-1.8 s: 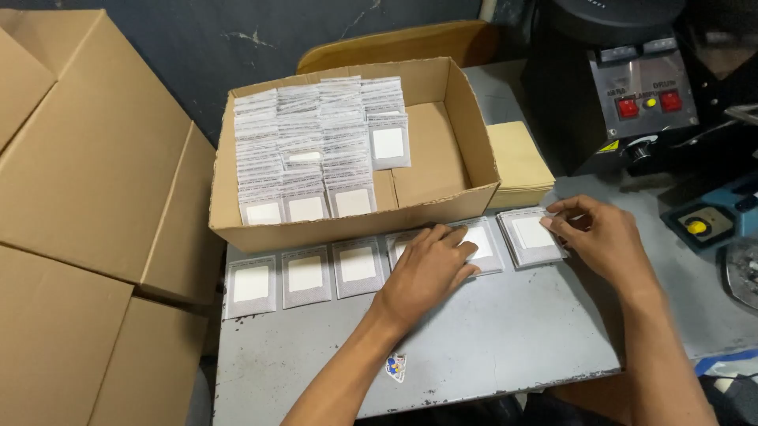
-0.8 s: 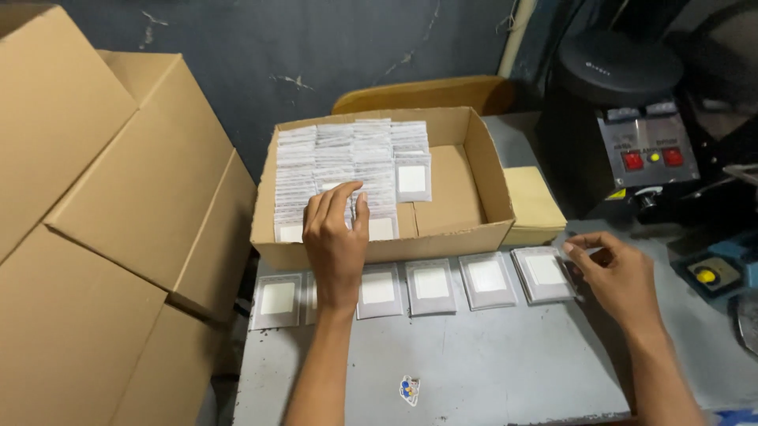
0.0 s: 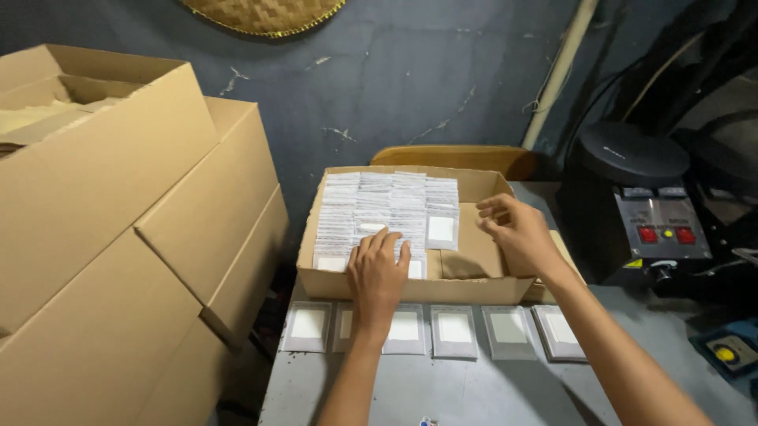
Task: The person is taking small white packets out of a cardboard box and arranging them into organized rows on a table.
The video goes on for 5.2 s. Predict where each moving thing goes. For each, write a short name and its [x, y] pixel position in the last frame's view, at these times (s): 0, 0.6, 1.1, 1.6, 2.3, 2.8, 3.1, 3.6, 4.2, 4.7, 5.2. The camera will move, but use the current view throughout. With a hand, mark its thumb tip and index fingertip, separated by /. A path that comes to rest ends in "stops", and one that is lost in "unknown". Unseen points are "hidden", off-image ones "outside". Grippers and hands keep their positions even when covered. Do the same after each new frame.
small white packet: [441, 228] [440, 226] [442, 215] [424, 228] [427, 254] [427, 250] [423, 256] [427, 252] [425, 250] [426, 231] [420, 232]
left hand: [408, 242]/[402, 237] [407, 238]/[401, 236] [408, 237]/[399, 227] [412, 233]/[406, 244] [416, 236]/[412, 242] [399, 222]/[384, 209] [418, 239]/[413, 248] [426, 251]/[408, 254] [421, 249]/[409, 250] [423, 249]/[407, 243] [416, 234]/[404, 231]
right hand: [482, 225]/[480, 204] [453, 227]/[469, 205] [458, 212]/[467, 188] [437, 215]/[430, 202] [424, 238]/[424, 230] [429, 229]/[427, 226] [425, 237]/[420, 233] [429, 228]/[428, 225] [429, 226]/[426, 224] [423, 233]/[425, 227] [421, 258]/[422, 236]

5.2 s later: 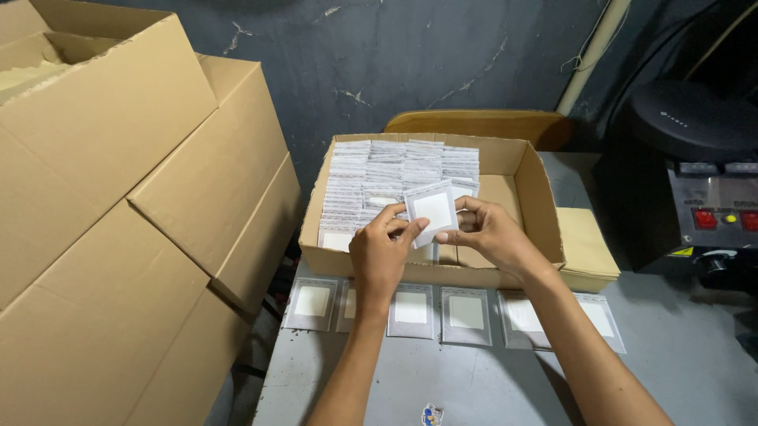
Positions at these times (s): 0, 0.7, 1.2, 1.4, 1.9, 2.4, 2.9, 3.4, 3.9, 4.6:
small white packet: [432, 213] [440, 217] [434, 211] [436, 210] [445, 224] [436, 236] [433, 231] [426, 226] [423, 228] [431, 220]
left hand: [426, 216]/[414, 211] [428, 213]/[424, 214] [430, 224]/[415, 236] [425, 216]/[417, 241] [402, 219]/[414, 205] [427, 228]/[407, 198] [416, 225]/[400, 194] [410, 222]/[384, 186] [415, 228]/[387, 186] [421, 225]/[395, 189]
right hand: [432, 243]/[434, 218] [433, 232]/[435, 210] [434, 227]/[436, 217] [439, 216]/[440, 212] [443, 225]/[445, 216] [459, 213]/[442, 198] [441, 222]/[436, 207] [447, 212]/[448, 227] [448, 217]/[442, 219] [433, 241]/[434, 232]

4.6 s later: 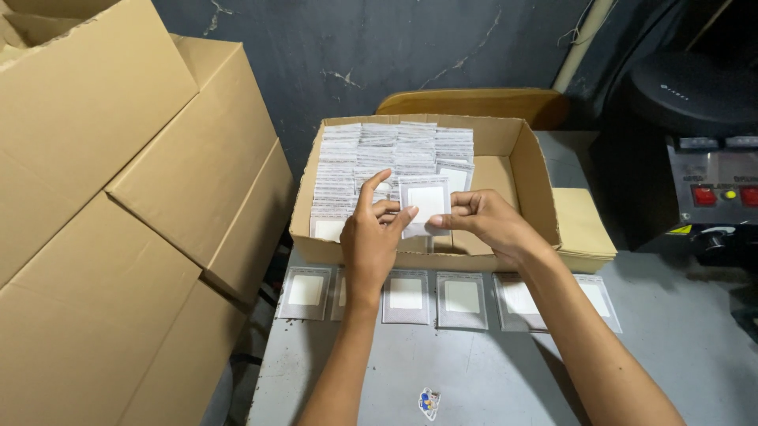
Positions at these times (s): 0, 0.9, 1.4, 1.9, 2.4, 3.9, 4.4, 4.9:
small white packet: [425, 205] [433, 208] [453, 183] [453, 187] [476, 165] [550, 170] [616, 277] [597, 295]
left hand: [414, 210]/[388, 173] [424, 218]/[417, 203] [421, 212]/[411, 244] [436, 218]/[416, 205] [430, 214]/[417, 236] [420, 216]/[420, 218] [476, 239]/[486, 233] [563, 337]/[561, 300]
right hand: [428, 226]/[429, 217] [431, 210]/[429, 193] [448, 183]/[453, 164] [445, 180]/[447, 171] [476, 162]/[483, 152] [561, 183]/[580, 152] [641, 282]/[658, 269] [615, 299]/[617, 290]

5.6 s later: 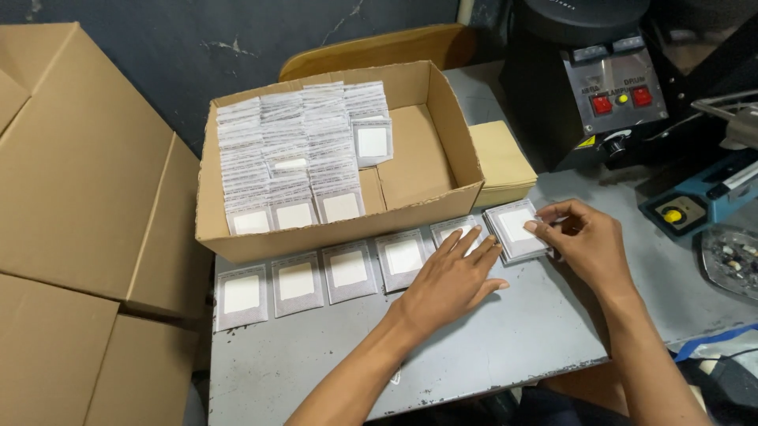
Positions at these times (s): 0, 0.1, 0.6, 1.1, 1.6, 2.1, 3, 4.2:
left hand: [506, 288]/[498, 245] [507, 288]/[500, 247] [504, 288]/[497, 246] [503, 289]/[496, 249] [491, 258]/[488, 233] [330, 183]/[322, 168] [309, 180]/[304, 187] [310, 185]/[312, 174]
right hand: [529, 227]/[538, 219] [528, 229]/[537, 221] [532, 229]/[536, 218] [539, 221]/[540, 216] [547, 219]/[547, 212] [549, 216]/[552, 210] [506, 186]/[510, 167] [388, 127]/[389, 120]

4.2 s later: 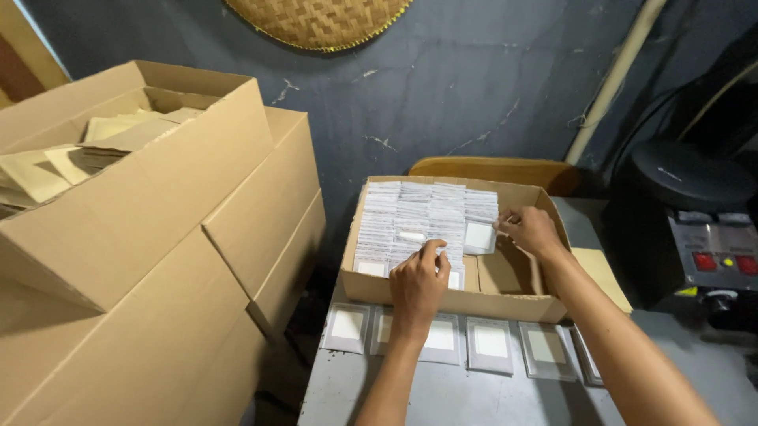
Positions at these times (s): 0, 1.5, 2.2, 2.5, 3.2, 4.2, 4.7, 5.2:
small white packet: [478, 237] [455, 242] [463, 241] [460, 257] [455, 261] [473, 257] [461, 272] [464, 271]
left hand: [440, 253]/[444, 246] [449, 242]/[431, 221] [454, 246]/[442, 222] [457, 243]/[450, 236] [444, 239]/[443, 251] [435, 245]/[438, 222] [450, 249]/[434, 223] [464, 255]/[445, 228]
right hand: [498, 228]/[499, 223] [460, 275]/[446, 250] [466, 254]/[463, 232] [469, 261]/[466, 249] [472, 237]/[468, 242] [475, 252]/[477, 245] [468, 253]/[467, 236] [473, 247]/[472, 222]

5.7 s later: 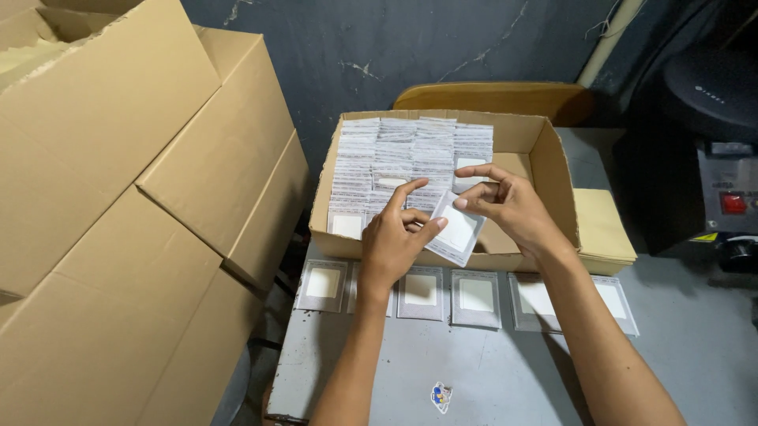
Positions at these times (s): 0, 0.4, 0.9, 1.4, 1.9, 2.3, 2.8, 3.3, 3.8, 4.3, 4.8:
small white packet: [454, 228] [452, 233] [453, 232] [452, 231] [467, 205] [473, 197] [473, 203] [458, 217] [446, 199] [455, 197] [463, 182]
left hand: [443, 223]/[428, 181] [436, 215]/[427, 183] [438, 215]/[429, 186] [441, 222]/[433, 188] [446, 209]/[427, 184] [443, 205]/[427, 184] [449, 209]/[430, 185] [444, 213]/[427, 182] [441, 214]/[405, 170] [446, 224]/[416, 172] [448, 219]/[423, 183]
right hand: [456, 207]/[457, 172] [454, 207]/[455, 217] [452, 206]/[453, 215] [453, 205]/[456, 216] [462, 200]/[461, 194] [474, 204]/[478, 172] [465, 205]/[462, 186] [457, 220]/[450, 201] [457, 215]/[446, 203] [464, 207]/[469, 172] [475, 194]/[486, 162]

